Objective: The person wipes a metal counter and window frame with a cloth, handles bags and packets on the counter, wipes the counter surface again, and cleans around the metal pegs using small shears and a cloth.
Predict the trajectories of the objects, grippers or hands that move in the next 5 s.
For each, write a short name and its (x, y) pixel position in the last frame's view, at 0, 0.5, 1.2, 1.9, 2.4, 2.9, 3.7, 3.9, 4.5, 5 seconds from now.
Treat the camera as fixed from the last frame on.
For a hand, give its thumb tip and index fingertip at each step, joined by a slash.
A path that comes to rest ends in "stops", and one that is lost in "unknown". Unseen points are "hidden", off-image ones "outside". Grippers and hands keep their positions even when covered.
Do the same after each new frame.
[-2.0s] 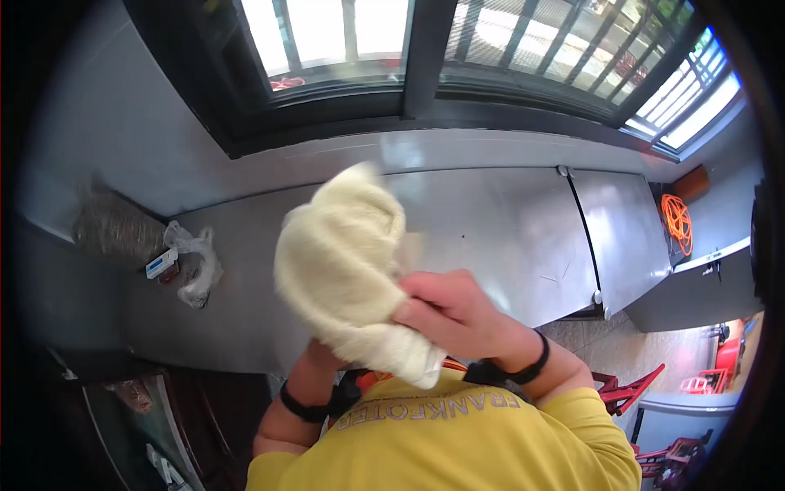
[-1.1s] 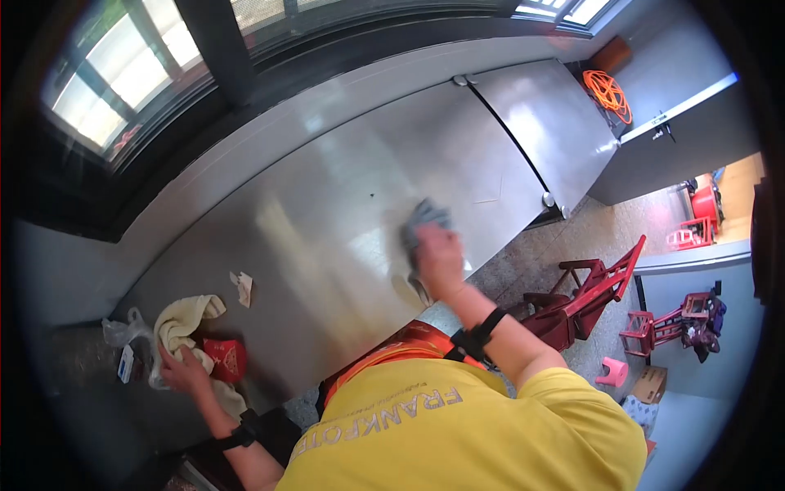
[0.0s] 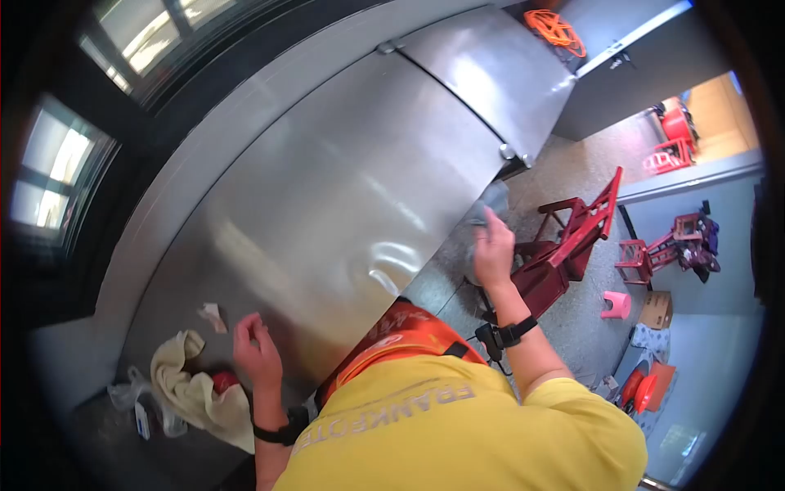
gray cloth: (488, 209) (378, 192) (283, 155) (257, 171) (408, 58) (367, 29) (404, 36) (375, 61) (410, 41) (390, 46)
left hand: (256, 324)/(256, 318) (261, 367)/(259, 363) (298, 336)/(290, 333) (300, 335)/(295, 334) (301, 335)/(297, 335) (301, 326)/(278, 325) (298, 325)/(283, 324) (300, 326)/(286, 325) (297, 329)/(290, 328) (292, 332)/(287, 332)
right hand: (481, 228)/(484, 209) (397, 215)/(384, 205) (300, 172)/(283, 166) (269, 193)/(255, 189) (407, 48)/(410, 48) (360, 31)/(377, 11) (392, 48)/(394, 41) (369, 80)/(366, 75) (412, 55)/(411, 47) (376, 62)/(379, 53)

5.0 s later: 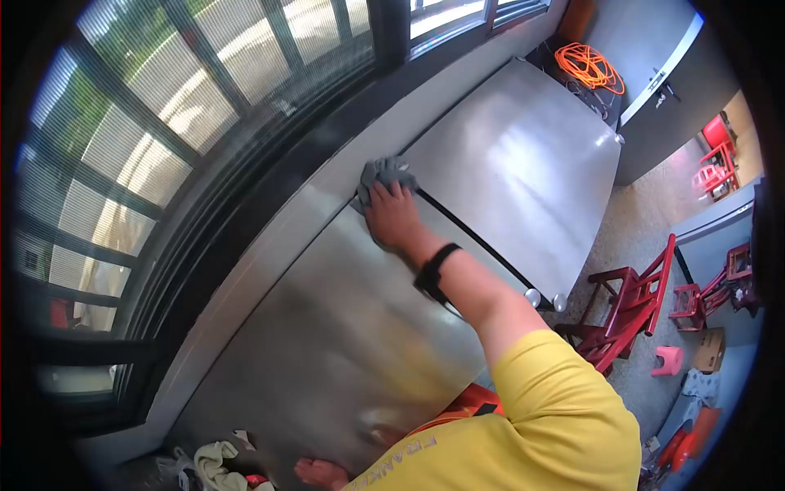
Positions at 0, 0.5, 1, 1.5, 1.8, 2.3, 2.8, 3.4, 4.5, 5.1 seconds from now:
gray cloth: (385, 179) (356, 268) (392, 330) (400, 292) (349, 238) (353, 266) (358, 293) (303, 418) (297, 414) (387, 399)
right hand: (370, 207)/(374, 191) (379, 289)/(366, 273) (406, 362)/(385, 347) (411, 320)/(386, 302) (363, 270)/(346, 250) (371, 293)/(350, 278) (378, 315)/(356, 305) (318, 436)/(309, 435) (319, 426)/(307, 424) (403, 418)/(385, 416)

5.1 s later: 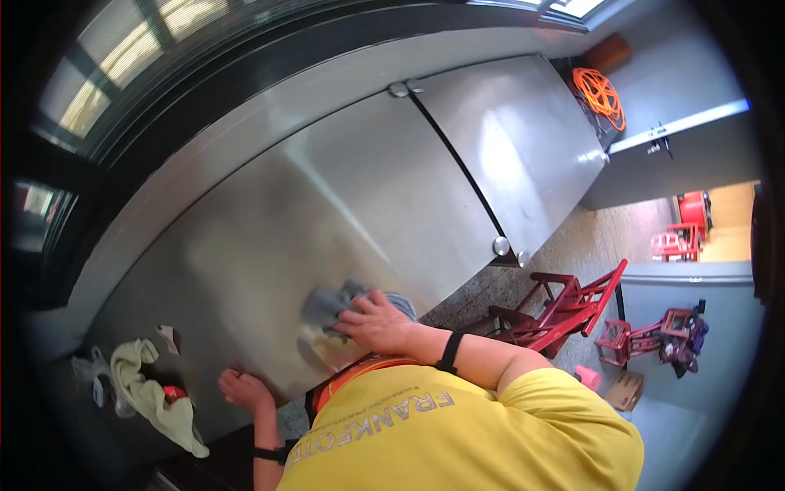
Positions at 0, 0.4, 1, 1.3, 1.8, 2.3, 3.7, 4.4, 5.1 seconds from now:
gray cloth: (343, 307) (411, 213) (354, 120) (443, 176) (435, 131) (491, 252) (392, 183) (377, 154) (376, 151)
left hand: (240, 374)/(236, 370) (382, 254)/(375, 230) (352, 139)/(344, 113) (433, 185)/(439, 165) (433, 152)/(428, 138) (472, 249)/(486, 241) (361, 153)/(369, 148) (387, 105)/(376, 100) (385, 110)/(386, 93)
right hand: (355, 333)/(338, 327) (430, 211)/(422, 191) (531, 220)/(528, 216) stops

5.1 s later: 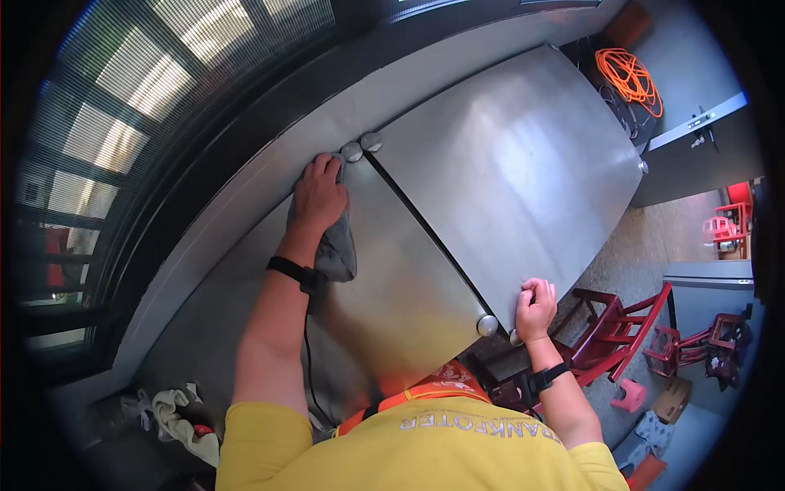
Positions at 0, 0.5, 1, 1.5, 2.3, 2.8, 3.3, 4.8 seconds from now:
gray cloth: (332, 236) (331, 237) (330, 243) (313, 223) (311, 230) (321, 243) (330, 242) (320, 256)
left hand: (336, 185)/(336, 163) (333, 186)/(335, 162) (355, 193)/(359, 169) (362, 186)/(354, 168) (354, 188)/(348, 169) (344, 198)/(351, 174) (307, 228)/(321, 210) (409, 418)/(406, 414)

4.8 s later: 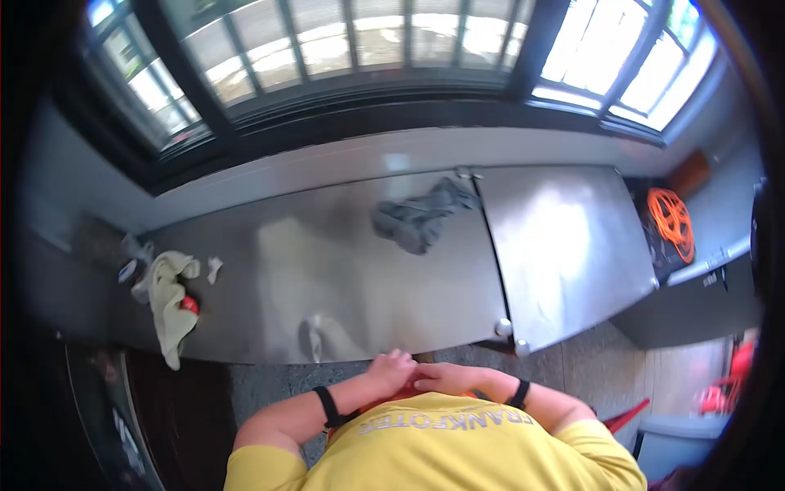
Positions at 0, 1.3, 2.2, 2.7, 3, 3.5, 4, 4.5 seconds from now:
small black-handled shears: hidden (467, 342) (484, 207) (473, 183) (474, 180) (465, 172) (457, 177) (455, 178)
left hand: (409, 376)/(407, 372) (430, 330)/(430, 333) (448, 173)/(438, 164) (445, 196)/(443, 185) (440, 178)/(443, 170) (439, 176)/(437, 171) (446, 185)/(443, 167) (440, 202)/(437, 184)
right hand: (414, 386)/(409, 379) (472, 351)/(465, 338) (483, 214)/(484, 205) (474, 193)/(473, 180) (472, 189)/(474, 178) (463, 181)/(464, 168) (457, 196)/(457, 175) (453, 203)/(458, 178)

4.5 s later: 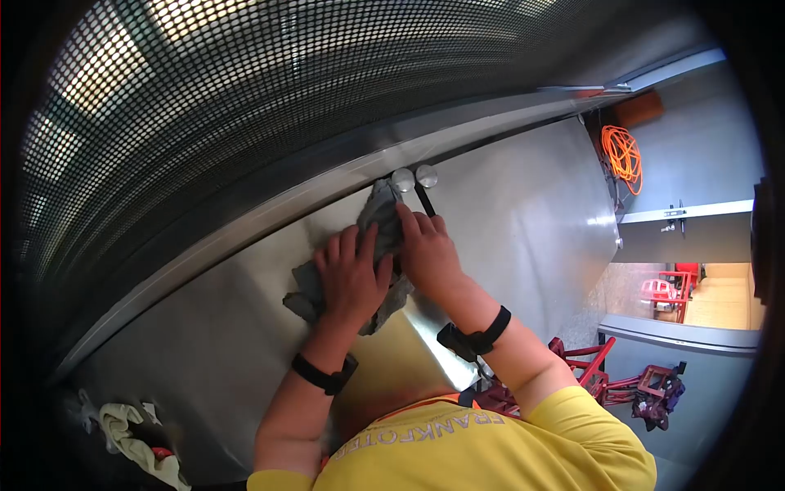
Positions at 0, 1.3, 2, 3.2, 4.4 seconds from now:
small black-handled shears: (399, 203) (399, 216) (390, 208) (395, 230) (421, 236)
left hand: (386, 258)/(373, 227) (375, 260)/(368, 224) (355, 252)/(350, 231) (356, 268)/(352, 254) (374, 259)/(371, 230)
right hand: (403, 246)/(404, 205) (391, 252)/(403, 215) (372, 241)/(394, 206) (404, 259)/(405, 226) (423, 257)/(427, 224)

